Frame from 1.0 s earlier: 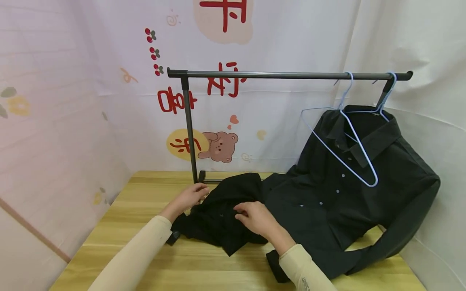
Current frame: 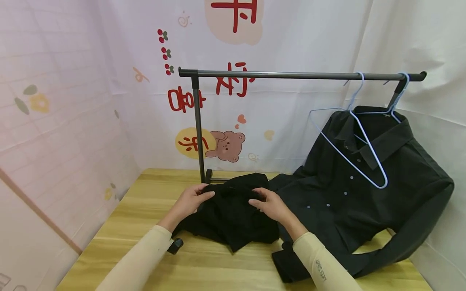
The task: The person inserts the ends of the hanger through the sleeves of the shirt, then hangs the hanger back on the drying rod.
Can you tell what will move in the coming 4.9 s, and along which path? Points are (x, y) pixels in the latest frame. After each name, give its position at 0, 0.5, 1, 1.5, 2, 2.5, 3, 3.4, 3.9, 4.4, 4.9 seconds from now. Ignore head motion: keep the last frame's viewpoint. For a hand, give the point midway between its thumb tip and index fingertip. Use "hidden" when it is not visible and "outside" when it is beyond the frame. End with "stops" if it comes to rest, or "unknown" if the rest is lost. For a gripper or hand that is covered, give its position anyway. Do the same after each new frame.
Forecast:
black button-up shirt: (230, 212) (235, 204) (234, 208) (237, 210) (239, 211) (237, 204) (236, 217) (239, 218) (238, 217) (234, 220) (232, 221)
left hand: (214, 193) (211, 174) (209, 177) (218, 188) (213, 207) (202, 168) (199, 201) (224, 189) (223, 188) (224, 196) (217, 201)
right hand: (252, 197) (263, 169) (255, 194) (266, 187) (271, 185) (276, 182) (273, 195) (269, 195) (271, 205) (261, 205) (248, 228)

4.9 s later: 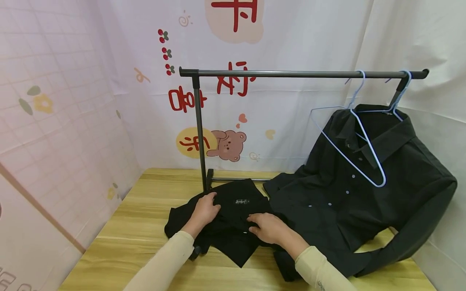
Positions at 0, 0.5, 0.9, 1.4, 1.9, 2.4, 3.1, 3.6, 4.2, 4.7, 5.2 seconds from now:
light blue wire hanger: (350, 136) (350, 136) (350, 136) (352, 135) (345, 121) (327, 141) (300, 186) (281, 194) (259, 201) (253, 207) (257, 210)
left hand: (219, 200) (218, 201) (218, 202) (218, 202) (218, 202) (218, 201) (220, 198) (226, 194) (238, 191) (245, 190) (249, 197)
right hand: (249, 227) (269, 184) (335, 120) (360, 115) (363, 106) (345, 127) (310, 168) (291, 179) (267, 186) (257, 194) (253, 198)

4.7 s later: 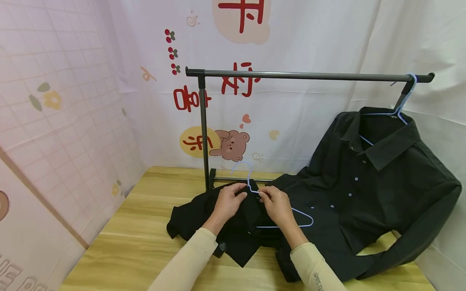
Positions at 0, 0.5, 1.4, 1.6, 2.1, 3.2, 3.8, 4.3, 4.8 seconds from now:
black button-up shirt: (240, 223) (240, 227) (238, 217) (236, 216) (240, 207) (243, 207) (242, 202) (244, 208) (243, 212)
light blue wire hanger: (256, 207) (259, 210) (274, 210) (276, 209) (287, 200) (296, 202) (299, 202) (291, 203) (284, 205)
left hand: (248, 190) (252, 197) (201, 201) (192, 197) (198, 187) (160, 204) (140, 185) (146, 192) (220, 179)
right hand: (260, 194) (256, 198) (270, 197) (272, 197) (287, 184) (300, 186) (304, 185) (294, 187) (286, 190)

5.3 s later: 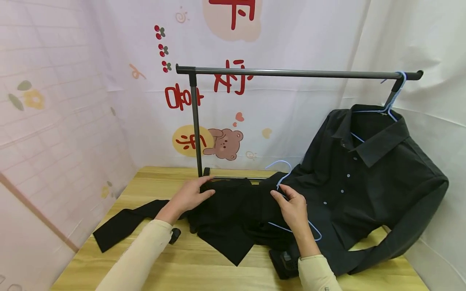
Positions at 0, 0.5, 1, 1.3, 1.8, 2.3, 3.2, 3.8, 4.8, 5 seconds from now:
black button-up shirt: (236, 213) (234, 217) (236, 223) (235, 221) (234, 217) (233, 215) (234, 215) (235, 217) stops
light blue wire hanger: (274, 204) (270, 206) (256, 207) (245, 202) (233, 190) (235, 184) (231, 187) (228, 189) (233, 191) (226, 189)
left hand: (215, 185) (229, 193) (249, 193) (236, 190) (220, 181) (223, 176) (217, 180) (214, 183) (228, 185) (223, 185)
right hand: (274, 190) (270, 191) (254, 193) (263, 198) (288, 194) (269, 196) (280, 196) (286, 189) (251, 196) (255, 194)

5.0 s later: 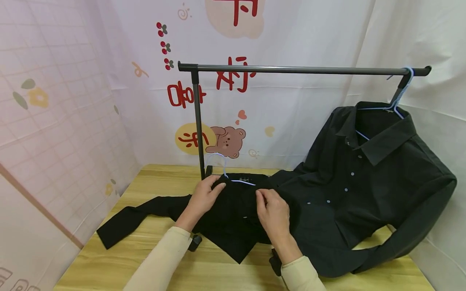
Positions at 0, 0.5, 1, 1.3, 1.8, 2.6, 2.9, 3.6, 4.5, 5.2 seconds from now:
black button-up shirt: (234, 217) (234, 215) (234, 210) (233, 211) (234, 208) (233, 211) (232, 211) (235, 213) (226, 185) (230, 203)
light blue wire hanger: (229, 188) (225, 188) (234, 182) (229, 187) (244, 182) (251, 186) (243, 189) (238, 189) (208, 151) (223, 176)
left hand: (226, 184) (221, 183) (203, 184) (206, 187) (191, 183) (172, 189) (195, 182) (214, 186) (186, 159) (200, 174)
right hand: (258, 192) (265, 189) (272, 186) (266, 188) (274, 187) (277, 191) (269, 193) (272, 196) (280, 202) (288, 183)

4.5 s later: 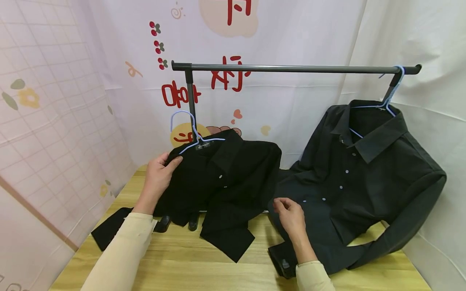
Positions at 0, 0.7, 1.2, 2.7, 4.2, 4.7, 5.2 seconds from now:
black button-up shirt: (221, 184) (225, 202) (225, 210) (233, 201) (249, 189) (259, 189) (268, 186)
light blue wire hanger: (202, 150) (218, 175) (229, 191) (256, 176) (293, 164) (301, 167) (326, 166)
left hand: (181, 158) (195, 174) (205, 189) (173, 190) (154, 187) (205, 224) (176, 189)
right hand: (275, 201) (283, 182) (257, 207) (284, 202) (308, 202) (311, 203) (328, 202)

